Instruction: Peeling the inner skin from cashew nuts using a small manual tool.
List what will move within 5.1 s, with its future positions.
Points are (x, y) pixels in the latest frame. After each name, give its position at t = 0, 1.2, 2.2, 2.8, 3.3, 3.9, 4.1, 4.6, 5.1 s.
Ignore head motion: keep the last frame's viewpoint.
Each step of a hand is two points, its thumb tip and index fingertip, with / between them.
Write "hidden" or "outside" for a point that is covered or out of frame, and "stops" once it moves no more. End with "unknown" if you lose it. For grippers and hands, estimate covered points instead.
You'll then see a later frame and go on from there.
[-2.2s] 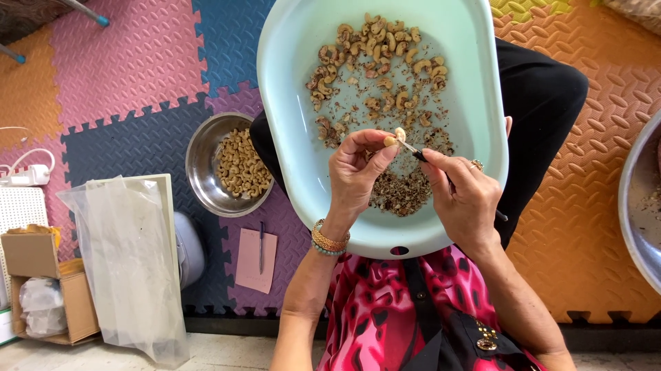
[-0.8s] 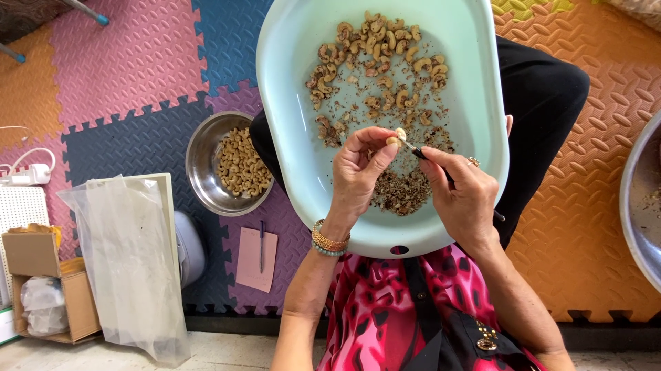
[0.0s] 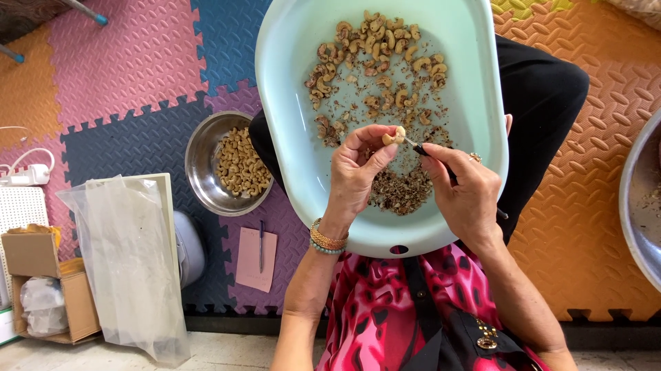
cashew nut: (396, 136) (393, 137) (394, 141) (394, 138) (404, 151) (395, 139) (396, 140) (403, 155) (407, 151)
left hand: (397, 146)/(388, 130) (398, 148)/(373, 125) (398, 153)/(368, 129) (397, 149)/(366, 128) (403, 157)/(377, 133) (398, 149)/(368, 134) (398, 149)/(369, 135) (404, 166)/(380, 144) (400, 155)/(398, 138)

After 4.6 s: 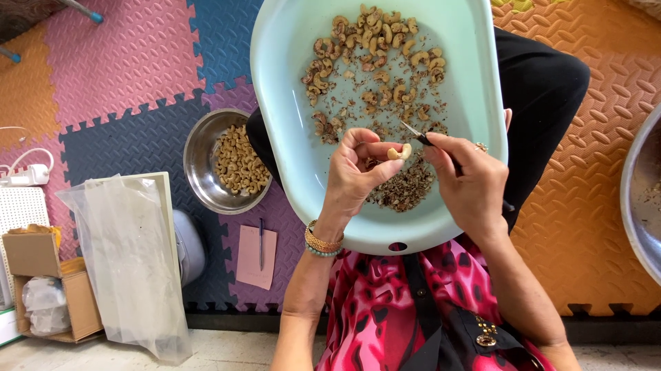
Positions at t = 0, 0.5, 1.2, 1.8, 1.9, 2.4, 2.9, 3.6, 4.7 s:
small black-handled peeling knife: (423, 139) (417, 147) (428, 150) (430, 155) (429, 155) (428, 156) (427, 159) (427, 158) (423, 162)
left hand: (402, 163)/(377, 142) (398, 152)/(396, 135) (401, 156)/(398, 131) (401, 158)/(397, 135) (401, 157)/(398, 135) (401, 159)/(398, 138) (401, 164)/(399, 141) (400, 163)/(402, 140) (402, 165)/(395, 141)
right hand: (429, 148)/(430, 138) (427, 157)/(422, 147) (433, 154)/(430, 145) (443, 159)/(436, 151) (441, 160)/(435, 152) (441, 162)/(432, 155) (441, 163)/(433, 158) (439, 161)/(431, 156) (435, 164)/(432, 160)

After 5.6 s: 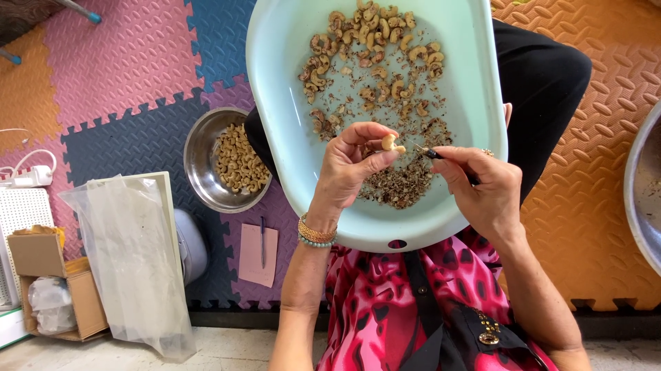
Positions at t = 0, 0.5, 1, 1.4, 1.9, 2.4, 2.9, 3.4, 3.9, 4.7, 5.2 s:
small black-handled peeling knife: (431, 154) (426, 163) (420, 159) (418, 160) (418, 162) (419, 162) (422, 160) (422, 160) (422, 160) (420, 163) (428, 158)
left hand: (395, 157)/(386, 134) (393, 158)/(384, 134) (394, 157)/(384, 142) (394, 156)/(384, 145) stops
right hand: (439, 158)/(436, 151) (436, 167)/(430, 159) (433, 166)/(424, 158) (431, 165)/(421, 160) (431, 167)/(420, 164) (429, 166)/(424, 158) (434, 165)/(430, 156) (434, 166)/(430, 155) (431, 166)/(426, 160) (429, 167)/(427, 159) (436, 161)/(434, 154)

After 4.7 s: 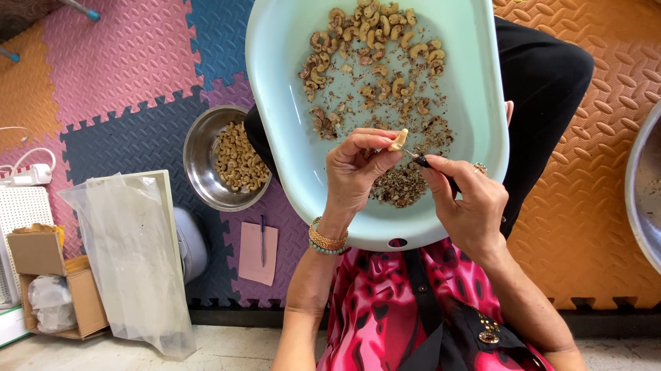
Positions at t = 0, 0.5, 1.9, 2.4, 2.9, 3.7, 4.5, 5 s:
small black-handled peeling knife: (420, 161) (429, 156) (432, 160) (430, 172) (419, 177) (415, 177) (414, 175) (419, 168)
cashew nut: (399, 140) (397, 142) (413, 165) (406, 170) (403, 164) (400, 164) (396, 161) (390, 160)
left hand: (400, 154)/(389, 145) (395, 157)/(388, 145) (409, 182)/(404, 165) (407, 188)/(404, 161) (399, 182)/(397, 157) (397, 183)/(393, 157) (396, 181)/(391, 156) (400, 176)/(386, 154)
right hand: (430, 165)/(428, 157) (437, 160)/(435, 152) (420, 167)/(420, 153) (419, 168)/(417, 157) (426, 180)/(418, 169) (422, 179)/(416, 168) (423, 176)/(418, 167) (427, 170)/(423, 161)

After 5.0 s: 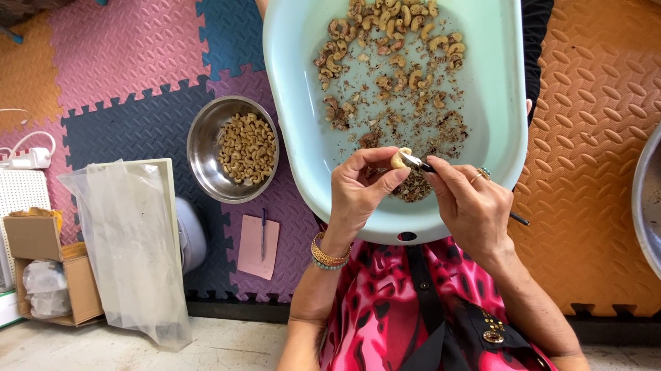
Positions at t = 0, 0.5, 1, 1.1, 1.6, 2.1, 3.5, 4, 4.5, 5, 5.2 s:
small black-handled peeling knife: (428, 168) (436, 158) (430, 160) (431, 161) (430, 161) (431, 154) (423, 166) (417, 162) (427, 154) (415, 163) (414, 162)
cashew nut: (400, 159) (297, 160) hidden hidden hidden hidden hidden hidden hidden hidden hidden
cashew nut: hidden hidden hidden hidden (333, 43) (397, 132) (402, 148) (396, 149) (394, 154) (397, 149) (397, 149)
left hand: (409, 175)/(395, 153) (309, 168)/(297, 158) (247, 104)/(224, 90) (282, 93)/(282, 82) (332, 65)/(335, 50) (391, 135)/(398, 124) (405, 165)/(402, 141) (402, 163)/(398, 143) (400, 165)/(396, 148) (407, 165)/(399, 144) (407, 164)/(399, 144)
right hand: (436, 170)/(432, 161) (444, 163)/(441, 153) (434, 163)/(436, 155) (434, 165)/(435, 156) (435, 165)/(435, 156) (438, 162)/(430, 143) (432, 170)/(424, 159) (429, 167)/(421, 154) (436, 160)/(431, 148) (424, 168)/(421, 161) (424, 168)/(420, 160)

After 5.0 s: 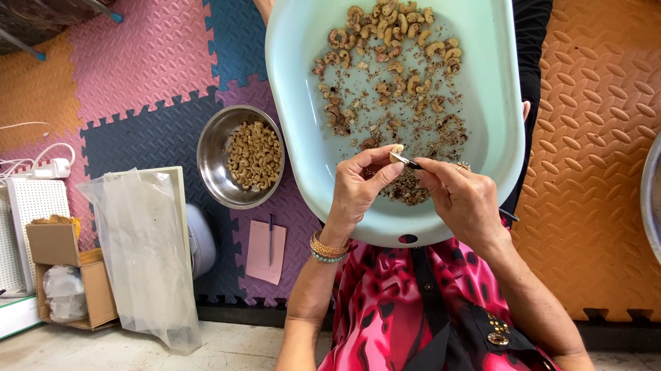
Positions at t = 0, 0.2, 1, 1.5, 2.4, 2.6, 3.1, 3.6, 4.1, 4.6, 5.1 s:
small black-handled peeling knife: (413, 165) (413, 164) (417, 150) (418, 164) (419, 169) (419, 170) (416, 172) (424, 164) (421, 168) (419, 170) (429, 164)
cashew nut: (396, 151) (395, 152) (399, 166) (392, 159) (394, 164) (394, 165) (397, 164) (397, 159) (398, 162) (401, 161) (397, 154)
left hand: (405, 166)/(398, 147) (405, 166)/(397, 146) (400, 174)/(397, 158) (387, 167)/(393, 148) (387, 169)/(397, 151) (387, 170)/(397, 152) (389, 168)/(400, 150) (390, 165)/(400, 144) (390, 167)/(400, 147) (393, 168)/(404, 148) (397, 168)/(400, 140)
right hand: (423, 170)/(419, 163) (423, 170)/(418, 162) (428, 153)/(418, 147) (429, 170)/(421, 164) (432, 173)/(422, 173) (433, 173)/(422, 174) (430, 175)/(417, 175) (437, 170)/(427, 164) (434, 172)/(424, 169) (436, 173)/(423, 176) (436, 169)/(428, 159)

